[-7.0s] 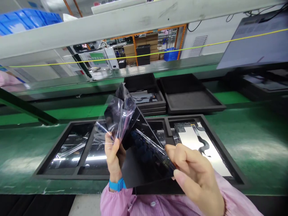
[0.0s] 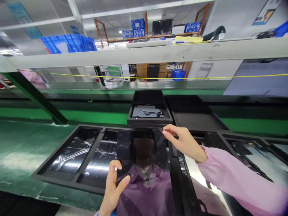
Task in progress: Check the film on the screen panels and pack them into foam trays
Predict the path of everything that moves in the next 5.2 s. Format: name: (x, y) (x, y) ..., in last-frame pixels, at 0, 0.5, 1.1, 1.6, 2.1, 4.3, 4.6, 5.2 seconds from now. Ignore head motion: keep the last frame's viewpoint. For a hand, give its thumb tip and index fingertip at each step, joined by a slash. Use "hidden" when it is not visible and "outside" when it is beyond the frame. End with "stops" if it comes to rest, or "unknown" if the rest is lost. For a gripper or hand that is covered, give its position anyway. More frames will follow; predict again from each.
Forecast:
black screen panel with film: (144, 174) (136, 172) (144, 179) (151, 175) (152, 176) hidden hidden hidden
right hand: (165, 129)/(164, 135) (157, 178)/(152, 186) (153, 150)/(138, 137) (153, 141)/(164, 151) (156, 141)/(166, 147) (205, 7)/(203, 2) (221, 26)/(222, 27) (210, 38)/(209, 38)

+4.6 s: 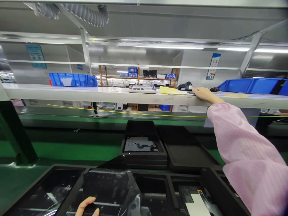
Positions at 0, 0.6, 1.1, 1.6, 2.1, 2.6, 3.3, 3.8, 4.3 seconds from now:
black screen panel with film: hidden hidden (129, 214) outside outside outside outside outside outside
yellow sheet of red stickers: (170, 91) (170, 91) (162, 90) (162, 91) (160, 86) (127, 183) (123, 186) (104, 178) hidden
right hand: (189, 88)/(189, 88) (184, 93)/(183, 92) (164, 92)/(165, 90) (164, 91)/(164, 85) (166, 93)/(161, 93) (143, 176)/(148, 166) (140, 198)/(136, 207) outside outside

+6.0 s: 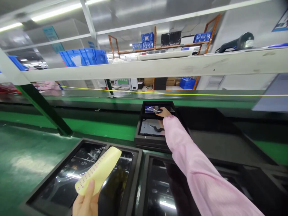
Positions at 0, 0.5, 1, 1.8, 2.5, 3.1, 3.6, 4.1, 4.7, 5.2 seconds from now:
black screen panel with film: (166, 189) (166, 189) (166, 189) (166, 189) outside outside outside outside outside outside
yellow sheet of red stickers: (99, 171) (136, 159) (159, 126) (159, 128) stops
left hand: (91, 175)/(95, 173) (131, 174)/(134, 169) (136, 201)/(138, 183) outside/(151, 196) outside/(146, 193) outside/(166, 211) unknown
right hand: (153, 107)/(155, 106) (140, 144)/(139, 135) (163, 118)/(164, 116) outside (236, 207)/(220, 179) outside outside unknown

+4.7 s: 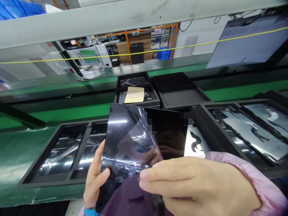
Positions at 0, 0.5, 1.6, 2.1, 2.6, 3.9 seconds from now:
black screen panel with film: (144, 156) (147, 151) (155, 146) (153, 146) (98, 131) (98, 149)
black screen panel with film: (196, 143) (196, 143) (196, 143) (196, 143) (196, 143) (161, 146)
right hand: outside/(170, 201) (161, 109)/(170, 120) (156, 111)/(162, 118) unknown

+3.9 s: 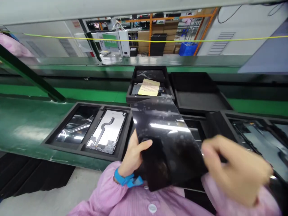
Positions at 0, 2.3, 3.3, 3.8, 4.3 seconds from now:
black screen panel with film: (166, 143) (163, 154) (165, 146) (178, 146) (112, 121)
left hand: (157, 140)/(152, 126) (143, 144)/(135, 115) (142, 127)/(138, 110) (143, 121)/(138, 105) (101, 117)/(89, 101)
right hand: (193, 139)/(191, 149) (190, 168)/(187, 169) (189, 106)/(195, 117) (185, 107)/(188, 115) (174, 112)/(173, 113)

